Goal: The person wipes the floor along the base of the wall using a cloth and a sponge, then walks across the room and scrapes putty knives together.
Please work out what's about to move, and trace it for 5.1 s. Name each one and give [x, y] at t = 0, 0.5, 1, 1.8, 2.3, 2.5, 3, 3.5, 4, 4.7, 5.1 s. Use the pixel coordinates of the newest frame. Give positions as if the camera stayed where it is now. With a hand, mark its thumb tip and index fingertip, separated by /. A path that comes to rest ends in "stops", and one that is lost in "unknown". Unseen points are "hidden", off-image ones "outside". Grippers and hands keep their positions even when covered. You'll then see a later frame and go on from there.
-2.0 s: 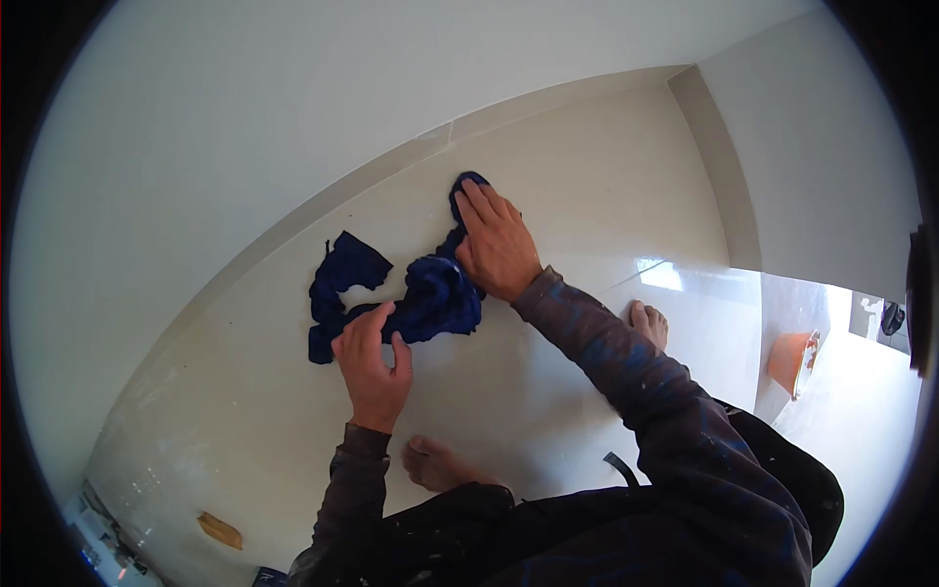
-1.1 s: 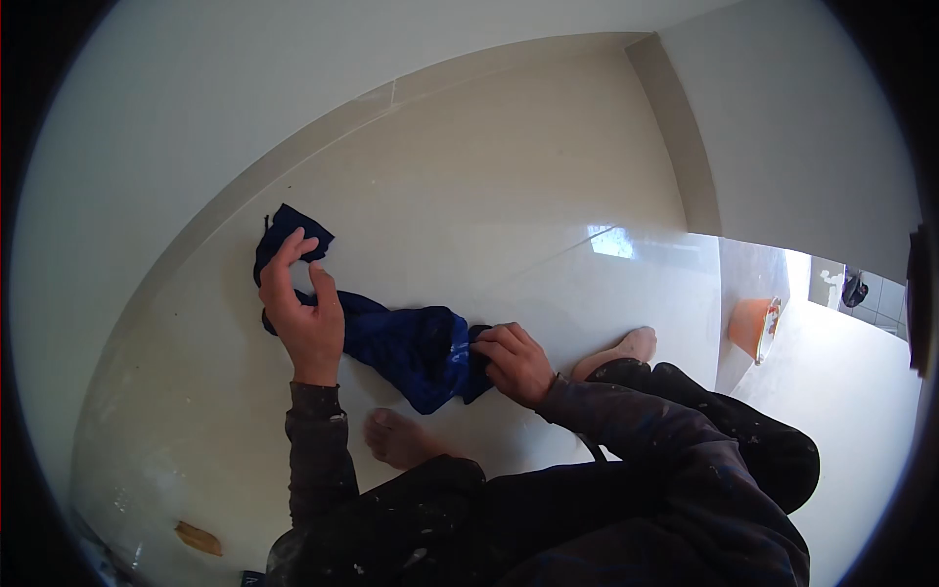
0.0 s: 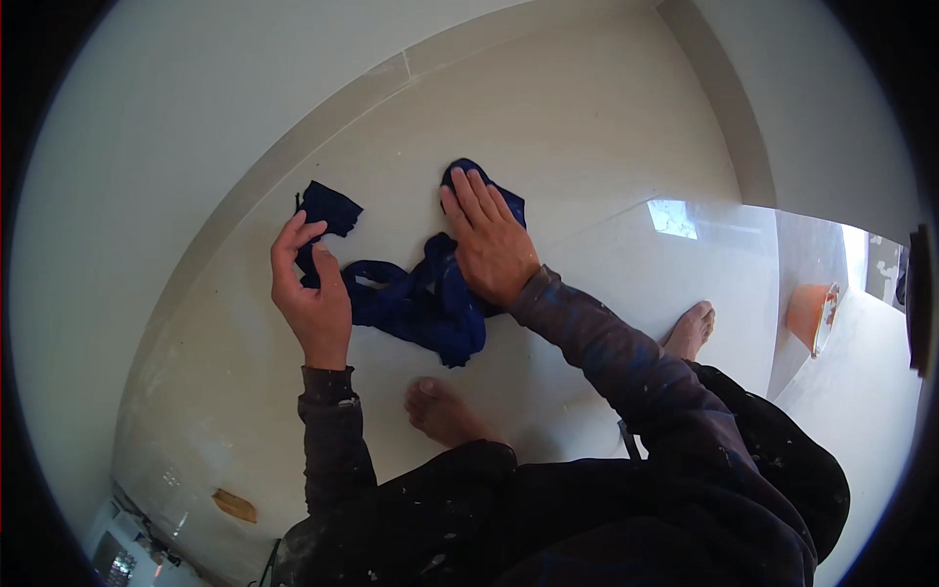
dark blue cloth: [431, 296] [471, 337] [516, 328] [466, 342] [475, 336] [476, 331] [481, 323] [469, 339] [485, 336] [505, 328] [504, 329]
left hand: [319, 248]/[305, 216] [354, 215]/[344, 182] [482, 286]/[497, 258] [393, 229]/[387, 196] [382, 238]/[377, 205] [385, 237]/[381, 206] [401, 230]/[397, 198] [424, 202]/[420, 166] [455, 242]/[463, 220] [528, 243]/[551, 242] [501, 258]/[523, 255]
right hand: [459, 243]/[449, 190] [530, 358]/[524, 308] [572, 302]/[591, 238] [505, 314]/[531, 250] [547, 259]/[556, 244] [534, 265]/[540, 255] [552, 247]/[561, 242] [485, 294]/[490, 289] [586, 269]/[600, 249] [583, 274]/[598, 251] unknown

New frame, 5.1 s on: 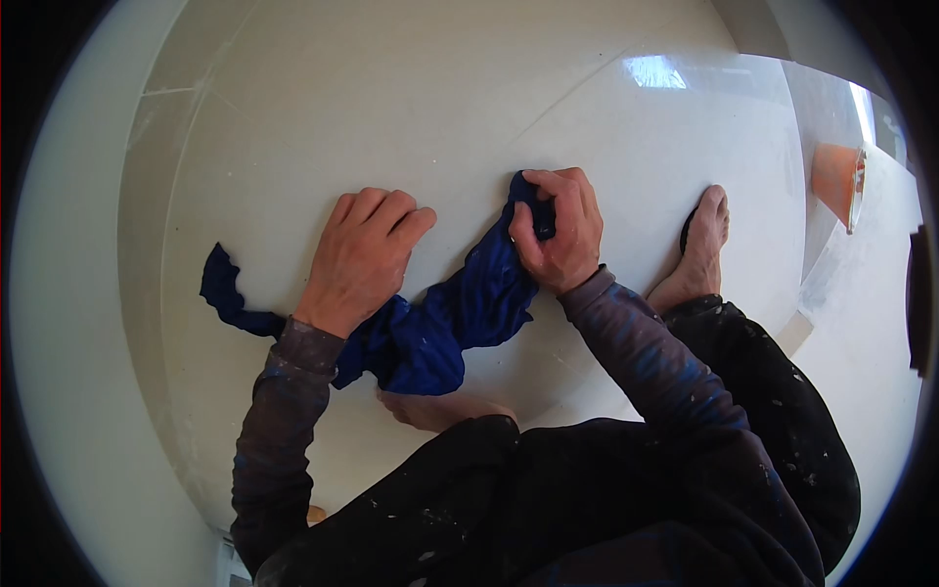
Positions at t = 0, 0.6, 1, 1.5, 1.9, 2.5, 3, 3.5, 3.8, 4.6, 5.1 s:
dark blue cloth: [429, 325] [428, 327] [427, 330] [426, 331] [418, 333] [396, 353] [405, 352] [397, 349] [406, 352] [441, 359] [441, 359]
left hand: [396, 234]/[421, 221] [411, 220]/[443, 198] [406, 229]/[439, 203] [379, 259]/[403, 240] [360, 263]/[347, 261] [331, 251]/[321, 249] [304, 252]/[302, 252] [307, 243]/[311, 233] [327, 243]/[327, 232] [429, 259]/[428, 243] [436, 256]/[430, 232]

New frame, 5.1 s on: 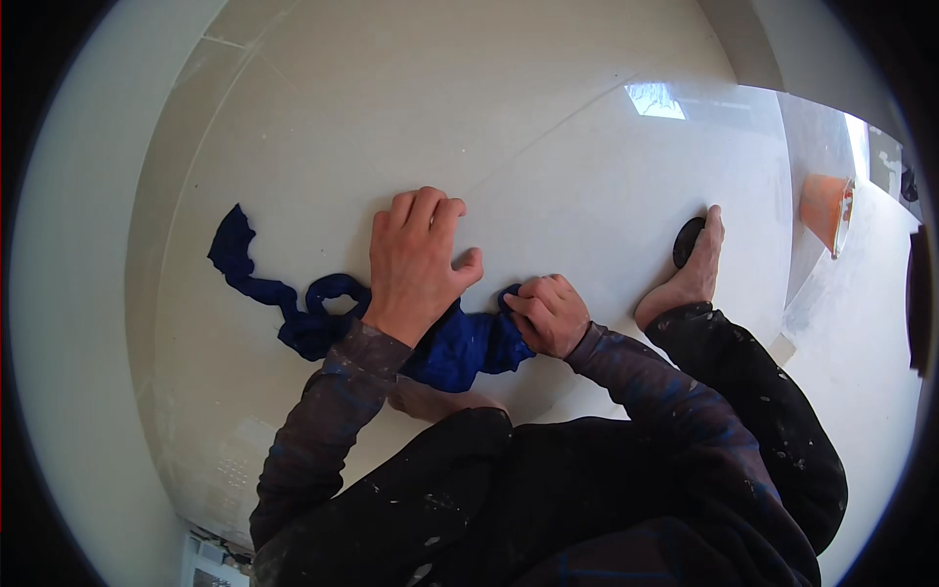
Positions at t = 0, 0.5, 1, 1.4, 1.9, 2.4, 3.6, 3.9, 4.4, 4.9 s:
dark blue cloth: [448, 343] [447, 341] [445, 339] [466, 273] [461, 250] [422, 287] [379, 223] [375, 235] [384, 259] [378, 240]
left hand: [457, 239]/[456, 214] [460, 234]/[452, 206] [454, 233]/[452, 202] [426, 230]/[418, 194] [363, 228]/[366, 227] [371, 225]/[364, 241] [345, 261]/[325, 226] [310, 277]/[293, 251] [298, 307]/[288, 307] [321, 486]/[313, 487]
right hand: [514, 307]/[510, 301] [514, 308]/[511, 301] [514, 306]/[509, 298] [618, 152]/[623, 142] [570, 151]/[570, 143] [455, 220]/[443, 198] [283, 8]/[290, 1] [282, 15]/[284, 5] [191, 201]/[196, 187] [294, 318]/[236, 328]

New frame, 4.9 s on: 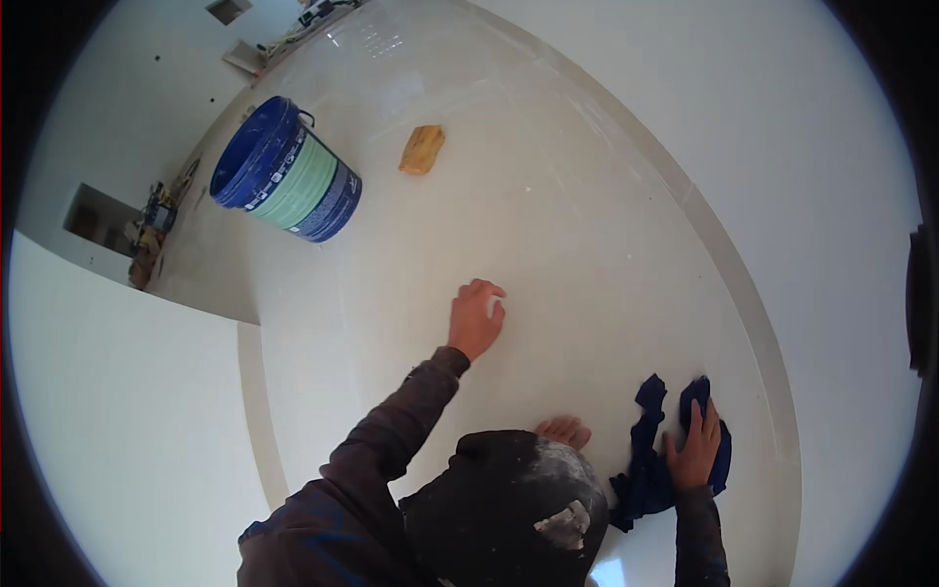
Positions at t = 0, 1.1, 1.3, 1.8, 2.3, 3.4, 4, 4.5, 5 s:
dark blue cloth: [660, 473] [730, 477] stops
yellow-orange sponge: [423, 148] [742, 453] [769, 491] [774, 464] [767, 437] [746, 423] stops
left hand: [498, 304]/[502, 295] [723, 392]/[725, 391] [738, 373]/[745, 374] [728, 363]/[732, 366] stops
right hand: [676, 435]/[700, 402] [773, 454]/[767, 471] [784, 498]/[783, 506] [776, 481]/[777, 493] [776, 464]/[779, 478] [777, 471]/[777, 474] [778, 476]/[779, 479] [777, 479]/[777, 477] [772, 469]/[772, 467]

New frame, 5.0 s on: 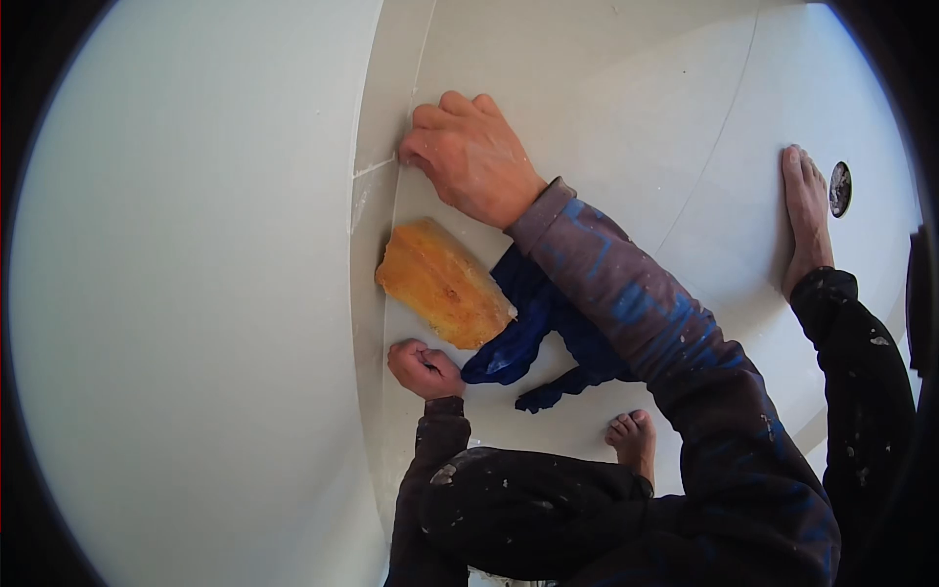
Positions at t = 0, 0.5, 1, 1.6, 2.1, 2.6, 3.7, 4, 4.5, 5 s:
dark blue cloth: [543, 311] [543, 311] [543, 311] [543, 311] [543, 311] [543, 311] [525, 294] [465, 236] [493, 265] [497, 232]
yellow-orange sponge: [445, 283] [445, 283] [445, 283] [445, 283] [416, 300] [502, 394] [522, 506] stops
left hand: [425, 351]/[423, 348] [424, 352]/[422, 349] [424, 353]/[422, 349] [424, 352]/[422, 349] [424, 346]/[417, 344] [469, 428]/[438, 412] [583, 382]/[558, 367] [452, 351]/[440, 340] [448, 344]/[443, 339] [449, 352]/[449, 347]
right hand: [430, 151]/[427, 155] [460, 102]/[452, 93] [439, 147]/[416, 128] [421, 167]/[410, 143] [441, 332]/[429, 294] [538, 395]/[483, 392] [598, 358]/[564, 363] [424, 199]/[428, 156] [381, 250]/[398, 223] [391, 222]/[413, 210]

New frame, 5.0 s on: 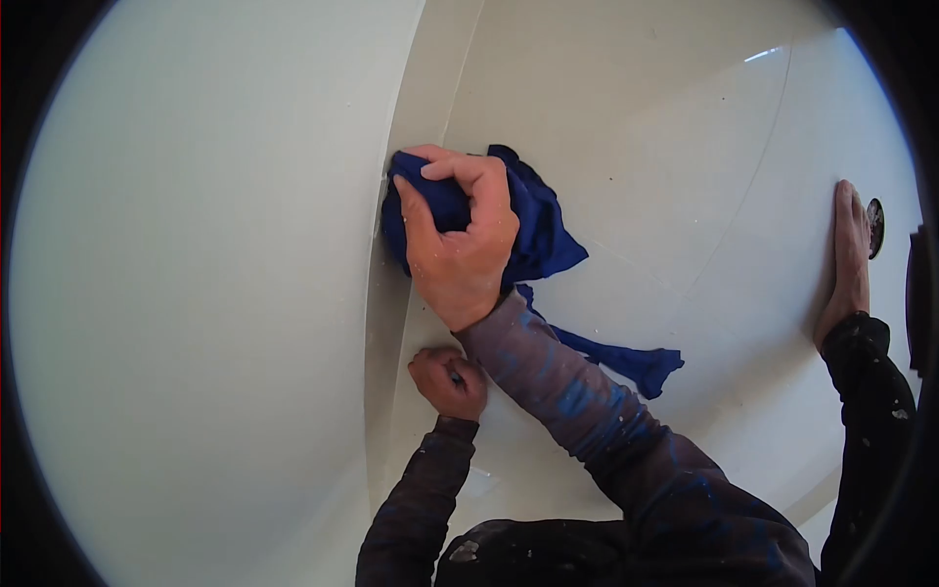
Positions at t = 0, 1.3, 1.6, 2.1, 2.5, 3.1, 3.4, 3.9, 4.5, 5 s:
dark blue cloth: [514, 227] [522, 223] [527, 223] [530, 221] [484, 141] [458, 333] [451, 284] [479, 375] [451, 371] [412, 492]
left hand: [454, 358]/[455, 352] [456, 359]/[456, 353] [454, 359]/[454, 353] [453, 361]/[452, 354] [452, 357]/[451, 351] [430, 355]/[423, 347] [430, 367]/[418, 351] [450, 348]/[440, 337] [537, 517]/[521, 525] [494, 543]/[487, 548]
right hand: [408, 202]/[430, 190] [422, 193]/[436, 183] [421, 192]/[434, 178] [421, 200]/[440, 192] [485, 21]/[534, 0] [443, 289]/[429, 252] [453, 197]/[439, 169] [522, 422]/[463, 372] [477, 375]/[410, 401] [405, 499]/[389, 506]

